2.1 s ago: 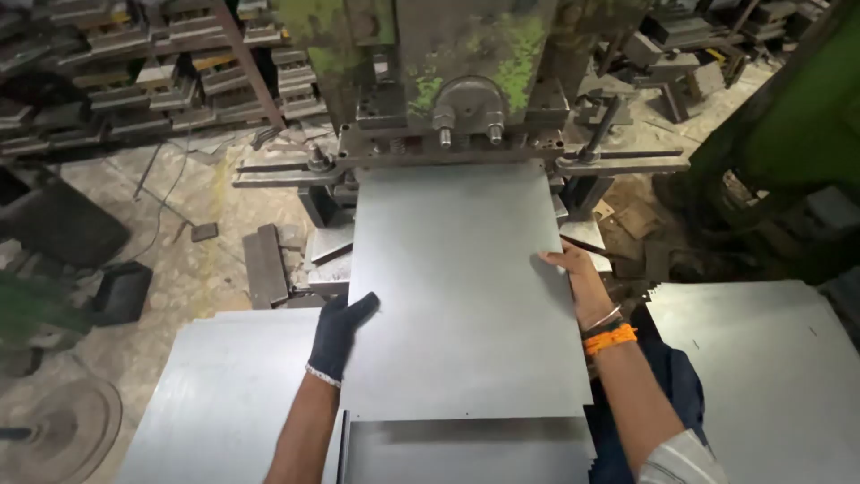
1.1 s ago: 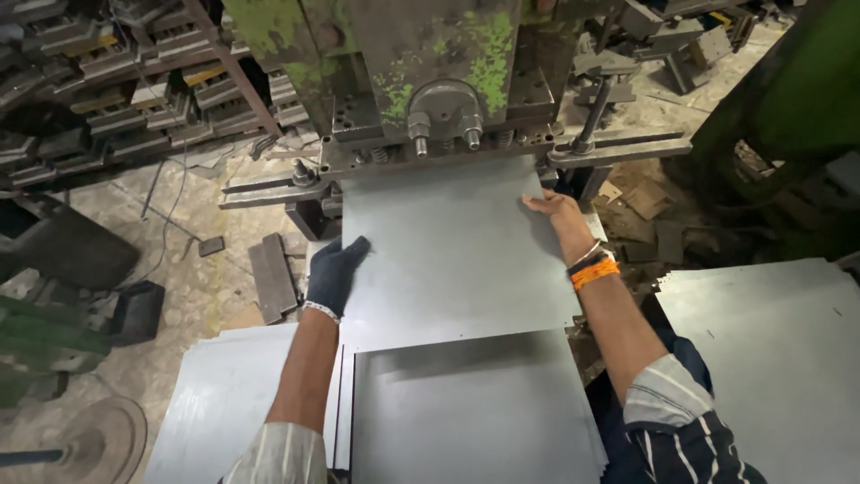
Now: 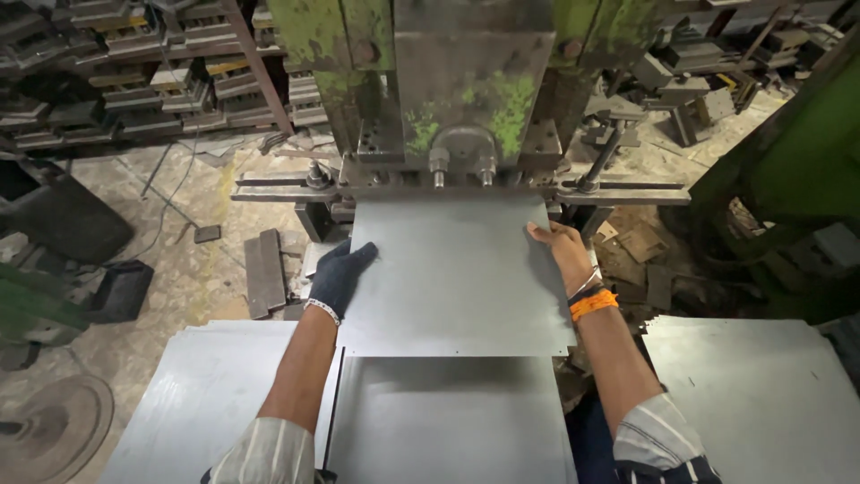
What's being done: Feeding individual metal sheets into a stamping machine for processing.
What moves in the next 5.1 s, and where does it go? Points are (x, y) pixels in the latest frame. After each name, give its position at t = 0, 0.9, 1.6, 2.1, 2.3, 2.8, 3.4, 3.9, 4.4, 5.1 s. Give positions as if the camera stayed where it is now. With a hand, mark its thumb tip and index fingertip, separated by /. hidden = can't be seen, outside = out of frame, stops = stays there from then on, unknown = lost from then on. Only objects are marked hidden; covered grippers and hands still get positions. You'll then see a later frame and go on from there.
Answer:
grey metal sheet: (453, 258) (442, 404) (459, 446) stops
grey metal sheet: (222, 417) (222, 417) (212, 478) (230, 456) (229, 447) (340, 373) (458, 290) (456, 266) (463, 268) (463, 273)
left hand: (380, 246)/(363, 239) (352, 413)/(341, 376) (255, 368)/(226, 350) (153, 395)/(123, 427) (116, 395)/(106, 426) (213, 338)/(223, 345) (382, 304)/(373, 289) (384, 255)/(374, 250) (392, 248)/(379, 247) (398, 250)/(379, 257)
right hand: (525, 230)/(527, 227) (532, 377)/(535, 339) (289, 412)/(276, 399) (291, 422)/(290, 405) (294, 417)/(306, 381) (392, 389)/(412, 350) (535, 280)/(539, 268) (530, 241)/(533, 232) (538, 240)/(541, 232) (531, 242)/(535, 236)

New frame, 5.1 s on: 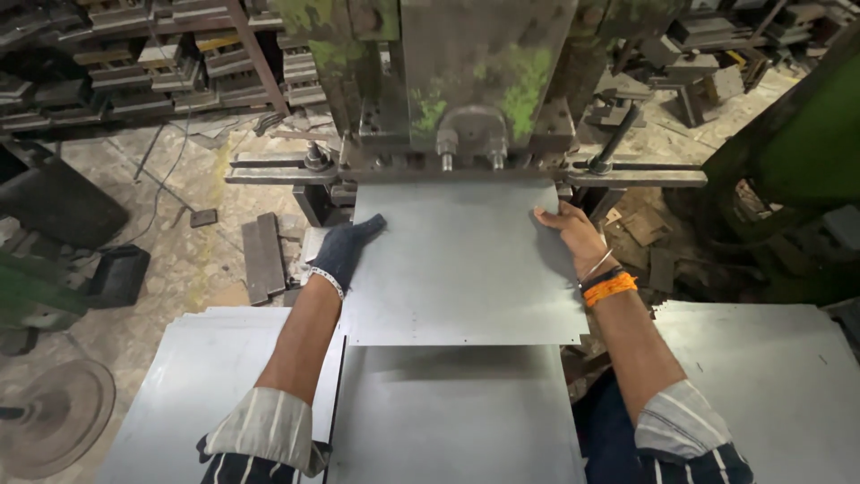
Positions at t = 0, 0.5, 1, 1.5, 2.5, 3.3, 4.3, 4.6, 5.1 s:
grey metal sheet: (461, 247) (464, 253) (459, 365) (453, 404) stops
grey metal sheet: (218, 403) (218, 403) (218, 403) (218, 403) (209, 434) (223, 437) (409, 349) (447, 317) (449, 247)
left hand: (393, 223)/(373, 231) (392, 233)/(373, 219) (335, 357)/(328, 330) (364, 342)/(348, 315) (120, 367)/(96, 388) (146, 372)/(119, 386) (280, 369)/(284, 342) (370, 330)/(363, 315) (379, 230)/(369, 226)
right hand: (532, 213)/(535, 207) (536, 227)/(541, 206) (531, 356)/(557, 323) (346, 362)/(344, 335) (248, 400)/(245, 389) (242, 438)/(231, 429) (525, 342)/(526, 318) (556, 316)/(556, 292) (535, 220)/(535, 206)

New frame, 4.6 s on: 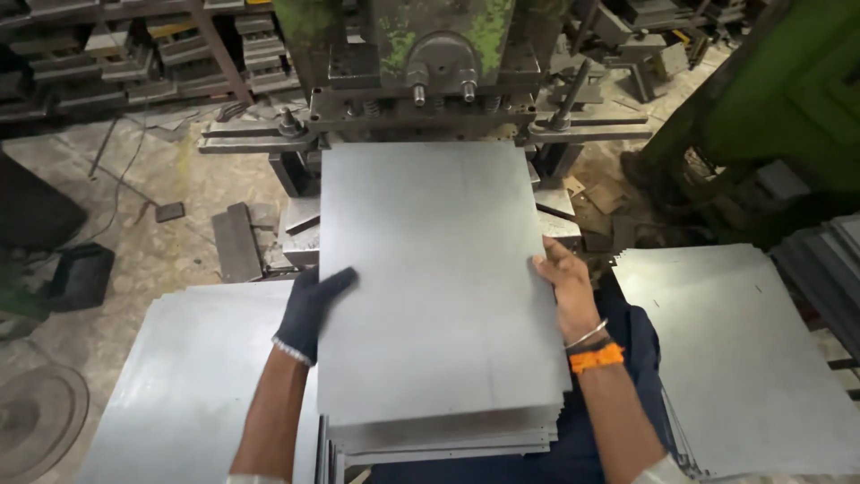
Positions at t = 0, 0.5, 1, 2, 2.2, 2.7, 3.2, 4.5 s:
grey metal sheet: (434, 269) (433, 204) (446, 201) (439, 194) (438, 195) (440, 248) (435, 350) (435, 350)
grey metal sheet: (204, 387) (204, 387) (204, 387) (204, 387) (204, 387) (204, 387) (204, 387) (240, 357)
left hand: (362, 278)/(353, 269) (365, 190)/(355, 189) (374, 185)/(358, 191) (379, 173)/(360, 184) (380, 172)/(360, 186) (377, 245)/(350, 228) (277, 313)/(262, 289) (108, 338)/(110, 311)
right hand: (534, 260)/(534, 240) (513, 178)/(512, 165) (522, 175)/(522, 166) (512, 169)/(512, 166) (510, 168)/(510, 163) (527, 230)/(529, 221) (504, 256)/(519, 249) (306, 307)/(314, 295)

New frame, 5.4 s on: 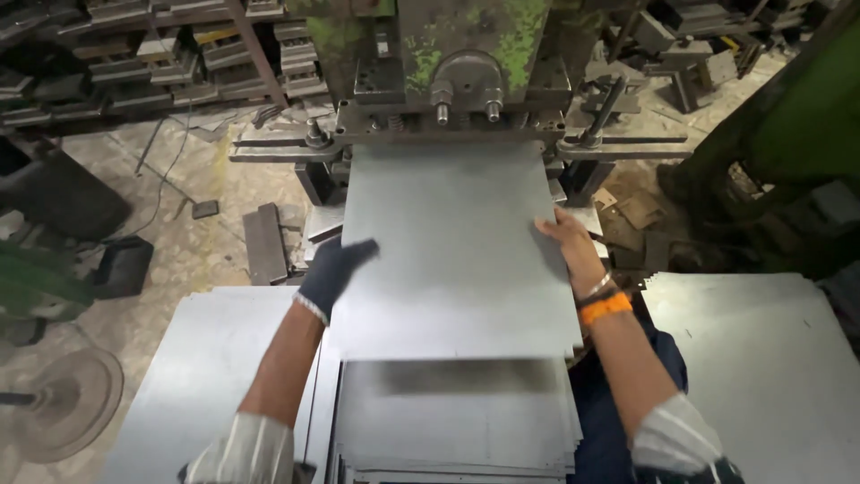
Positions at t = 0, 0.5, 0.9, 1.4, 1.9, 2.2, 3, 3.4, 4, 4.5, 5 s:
grey metal sheet: (454, 245) (453, 227) (458, 225) (455, 224) (451, 227) (449, 226) (445, 399) stops
grey metal sheet: (218, 387) (218, 387) (218, 387) (218, 387) (218, 387) (218, 387) (218, 387) (205, 439) (202, 426) (372, 344) (451, 270)
left hand: (374, 247)/(367, 241) (378, 219)/(366, 217) (386, 212)/(372, 210) (381, 211)/(367, 210) (383, 211)/(370, 210) (387, 215)/(371, 206) (305, 322)/(302, 307) (213, 329)/(161, 329) (102, 353)/(93, 382) (257, 291)/(256, 285) (375, 277)/(363, 262)
right hand: (535, 223)/(541, 207) (526, 194)/(534, 191) (525, 195)/(532, 195) (521, 194)/(532, 192) (526, 196)/(530, 194) (529, 203)/(535, 188) (440, 319)/(437, 302) (288, 348)/(287, 337) (310, 355)/(302, 343) (450, 322)/(457, 293) (532, 251)/(539, 239)

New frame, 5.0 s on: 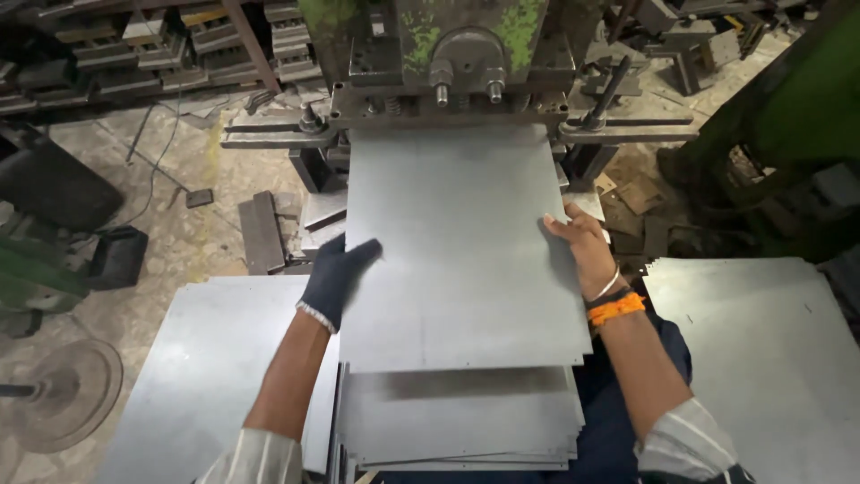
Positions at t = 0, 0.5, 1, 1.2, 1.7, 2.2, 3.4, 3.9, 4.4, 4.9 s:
grey metal sheet: (460, 239) (461, 208) (466, 206) (461, 213) (460, 212) (459, 204) (464, 370) stops
grey metal sheet: (218, 379) (218, 379) (218, 379) (218, 379) (218, 379) (218, 379) (218, 379) (233, 411) (196, 381) (419, 302)
left hand: (383, 246)/(368, 232) (380, 191)/(369, 189) (383, 188)/(372, 186) (387, 191)/(373, 192) (381, 192)/(367, 187) (391, 179)/(374, 177) (372, 328)/(363, 310) (148, 336)/(108, 361) (72, 306)/(70, 323) (285, 279)/(310, 278)
right hand: (545, 217)/(552, 206) (542, 176)/(545, 169) (538, 173)/(542, 167) (534, 177)/(537, 176) (533, 177)/(535, 179) (533, 161)/(540, 156) (297, 308)/(290, 300) (286, 337)/(283, 326) (320, 332)/(314, 324) (519, 294)/(523, 269)

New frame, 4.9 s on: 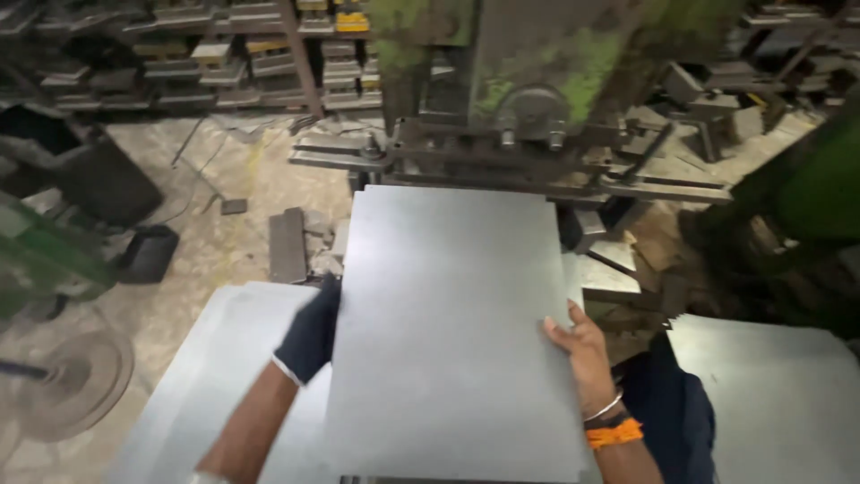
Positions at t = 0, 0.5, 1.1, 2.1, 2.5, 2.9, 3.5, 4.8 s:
grey metal sheet: (454, 323) (497, 249) (502, 241) (494, 248) (492, 272) (486, 344) (486, 349) (495, 339)
left hand: (328, 287)/(349, 289) (427, 236)/(413, 228) (433, 223)/(417, 219) (432, 225)/(414, 218) (426, 256)/(407, 241) (416, 341)/(402, 316) (434, 298)/(403, 270) (226, 341)/(193, 363)
right hand: (549, 326)/(552, 304) (571, 239)/(575, 225) (572, 221)/(577, 210) (567, 227)/(573, 224) (570, 261)/(579, 249) (568, 337)/(572, 312) (550, 331)/(586, 312) (335, 370)/(338, 347)

